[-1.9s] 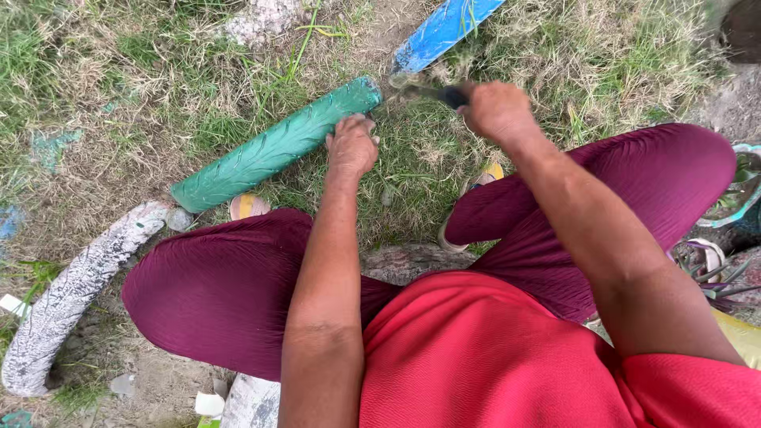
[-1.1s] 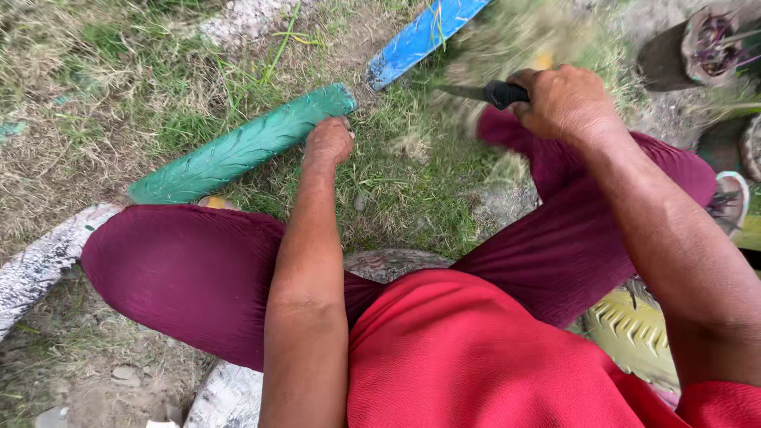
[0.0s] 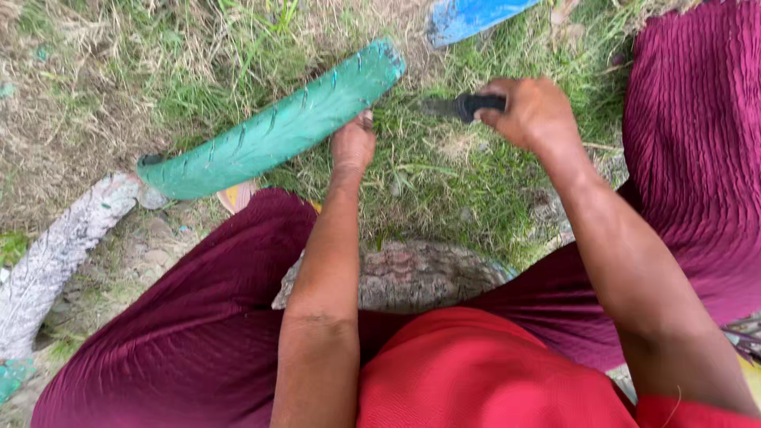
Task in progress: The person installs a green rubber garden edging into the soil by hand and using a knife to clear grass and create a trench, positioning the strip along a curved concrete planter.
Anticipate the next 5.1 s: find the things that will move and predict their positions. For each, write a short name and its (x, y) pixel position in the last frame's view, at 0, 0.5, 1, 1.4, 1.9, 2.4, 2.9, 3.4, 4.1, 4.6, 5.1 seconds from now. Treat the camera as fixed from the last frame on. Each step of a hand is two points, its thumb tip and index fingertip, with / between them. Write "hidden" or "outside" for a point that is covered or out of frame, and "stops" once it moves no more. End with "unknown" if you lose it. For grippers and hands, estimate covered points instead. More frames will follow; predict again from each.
black-handled knife: (461, 107) (473, 111) (428, 155) (492, 126) (440, 164) (448, 171) (451, 136) (388, 167) (380, 141) (396, 124) (421, 172)
left hand: (369, 118)/(365, 118) (366, 132)/(369, 126) (371, 129)/(370, 120) (377, 138)/(377, 125) (377, 146)/(379, 140) (365, 179)/(365, 182) (325, 190)/(330, 176) (345, 149)/(336, 156) (335, 162)/(333, 163) (339, 159)/(338, 159) (358, 188)/(359, 193)
right hand: (483, 117)/(486, 92) (500, 128)/(498, 104) (444, 179)/(447, 162) (513, 142)/(511, 118) (463, 186)/(466, 169) (467, 192)/(463, 160) (483, 146)/(478, 114) (401, 175)/(407, 154) (406, 159)/(408, 148) (425, 131)/(425, 109) (455, 184)/(455, 168)

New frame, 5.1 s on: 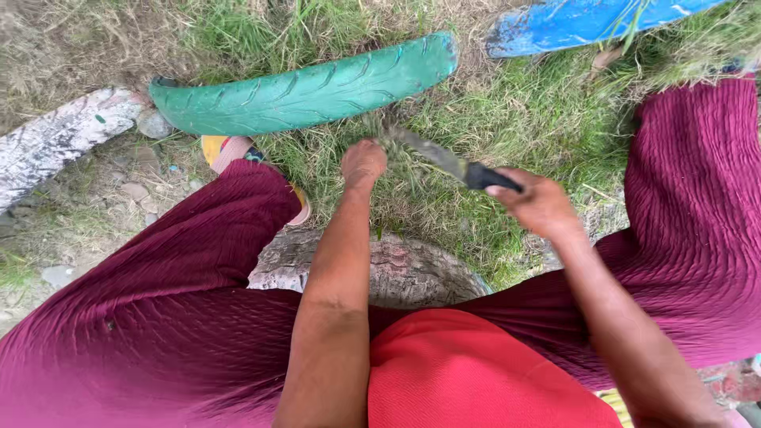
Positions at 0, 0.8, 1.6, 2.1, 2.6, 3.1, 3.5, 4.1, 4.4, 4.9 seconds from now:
black-handled knife: (461, 169) (464, 155) (443, 155) (512, 142) (477, 169) (493, 146) (429, 190) (442, 162) (431, 197) (436, 180)
left hand: (380, 158)/(379, 162) (397, 118)/(399, 89) (363, 162)/(365, 156) (367, 166)/(367, 166) (357, 157)/(353, 156) (357, 150)/(349, 136) (371, 142)/(365, 128) (377, 150)/(374, 148) (356, 156)/(355, 157) (372, 152)/(365, 155)
right hand: (492, 192)/(494, 175) (480, 176)/(488, 158) (475, 169)/(480, 151) (537, 171)/(550, 151) (496, 196)/(501, 167) (520, 170)/(515, 141) (443, 213)/(446, 191) (456, 182)/(456, 154) (449, 221)/(454, 194) (457, 204)/(459, 176)

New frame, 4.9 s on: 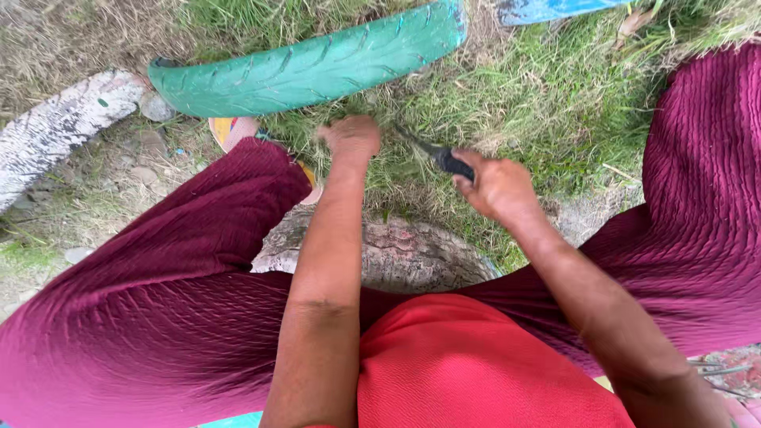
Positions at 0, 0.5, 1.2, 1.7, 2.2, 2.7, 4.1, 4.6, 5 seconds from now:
black-handled knife: (438, 155) (479, 101) (485, 120) (423, 113) (494, 70) (415, 115) (428, 104) (426, 111) (434, 119)
left hand: (372, 128)/(365, 130) (301, 122)/(294, 113) (312, 120)/(311, 117) (356, 83)/(354, 88) (354, 93)/(354, 98) (353, 91)/(350, 83) (369, 75)/(359, 71) (291, 111)/(290, 117) (319, 100)/(309, 103)
right hand: (461, 181)/(463, 150) (514, 129)/(507, 95) (520, 149)/(515, 115) (441, 137)/(442, 110) (520, 92)/(512, 61) (429, 141)/(436, 108) (448, 128)/(452, 100) (445, 131)/(447, 100) (450, 140)/(451, 112)

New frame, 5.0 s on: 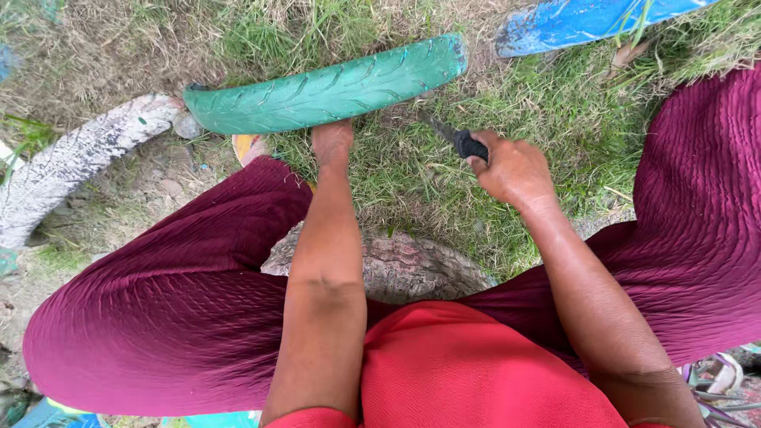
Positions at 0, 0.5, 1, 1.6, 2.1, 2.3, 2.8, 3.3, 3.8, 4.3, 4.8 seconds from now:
black-handled knife: (458, 139) (468, 146) (497, 153) (451, 144) (488, 130) (435, 128) (465, 140) (434, 175) (502, 132) (438, 181) (447, 151)
left hand: (346, 112)/(335, 113) (384, 166)/(376, 138) (374, 132)/(365, 125) (373, 133)/(366, 141) (357, 143)/(358, 145) (362, 146)/(363, 148) (367, 142)/(356, 149) (381, 147)/(370, 157) (371, 147)/(368, 152) (376, 144)/(373, 150) (376, 151)/(375, 157)
right hand: (470, 161)/(474, 135) (475, 172)/(484, 144) (529, 173)/(533, 152) (470, 167)/(473, 147) (515, 146)/(511, 125) (464, 147)/(463, 125) (499, 162)/(498, 140) (447, 192)/(450, 179) (526, 147)/(522, 129) (461, 199)/(458, 184) (460, 167)/(461, 150)

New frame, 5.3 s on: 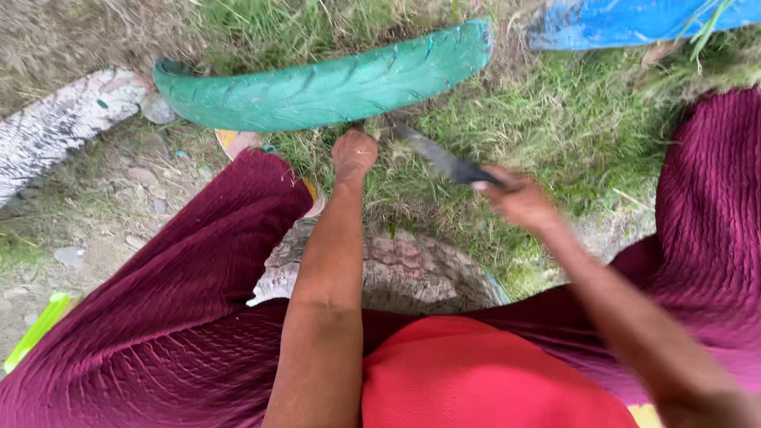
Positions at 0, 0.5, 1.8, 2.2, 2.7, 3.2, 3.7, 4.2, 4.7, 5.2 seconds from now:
black-handled knife: (452, 165) (434, 166) (488, 157) (497, 151) (492, 151) (487, 155) (502, 143) (509, 146) (506, 147) (512, 143)
left hand: (364, 139)/(364, 142) (366, 137)/(361, 146) (373, 110)/(371, 112) (362, 121)/(363, 104) (367, 133)/(361, 112) (412, 119)/(401, 125) (394, 116)/(404, 99) (404, 112)/(411, 96) (402, 118)/(399, 112) (362, 139)/(357, 131)
right hand: (478, 189)/(479, 173) (456, 187)/(453, 170) (514, 182)/(512, 157) (516, 182)/(523, 152) (509, 180)/(517, 149) (505, 187)/(517, 156) (520, 177)/(535, 148) (527, 177)/(542, 151) (522, 177)/(537, 151) (527, 176)/(544, 150)

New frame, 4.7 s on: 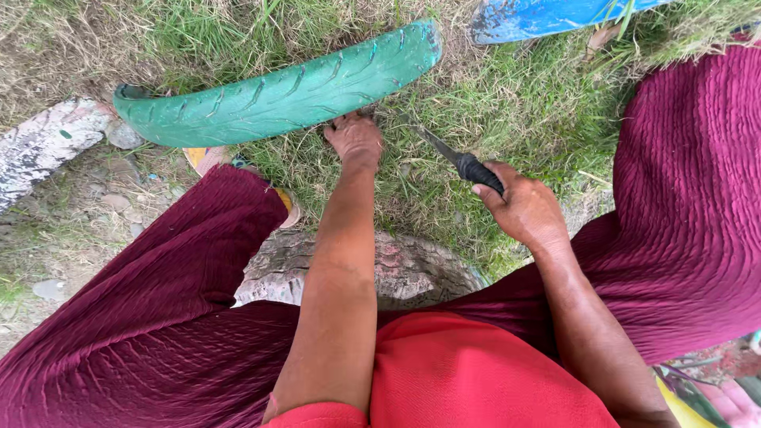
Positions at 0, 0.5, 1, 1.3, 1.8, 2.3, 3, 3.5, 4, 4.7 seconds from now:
black-handled knife: (460, 162) (466, 157) (467, 162) (454, 160) (445, 162) (450, 158) (449, 154) (457, 145) (472, 133) (459, 133)
left hand: (367, 136)/(364, 130) (329, 157)/(324, 149) (417, 164)/(418, 155) (344, 103)/(338, 100) (314, 90)/(309, 85) (373, 170)/(369, 149) (352, 121)/(350, 125) (418, 157)/(422, 157) (358, 104)/(352, 101) (349, 72)/(338, 59)
right hand: (476, 189)/(490, 165) (480, 188)/(495, 164) (482, 190)/(496, 166) (471, 188)/(485, 164) (462, 189)/(475, 164) (468, 186)/(482, 157) (466, 182)/(480, 157) (479, 178)/(492, 153) (488, 162)/(505, 136) (472, 160)/(484, 137)

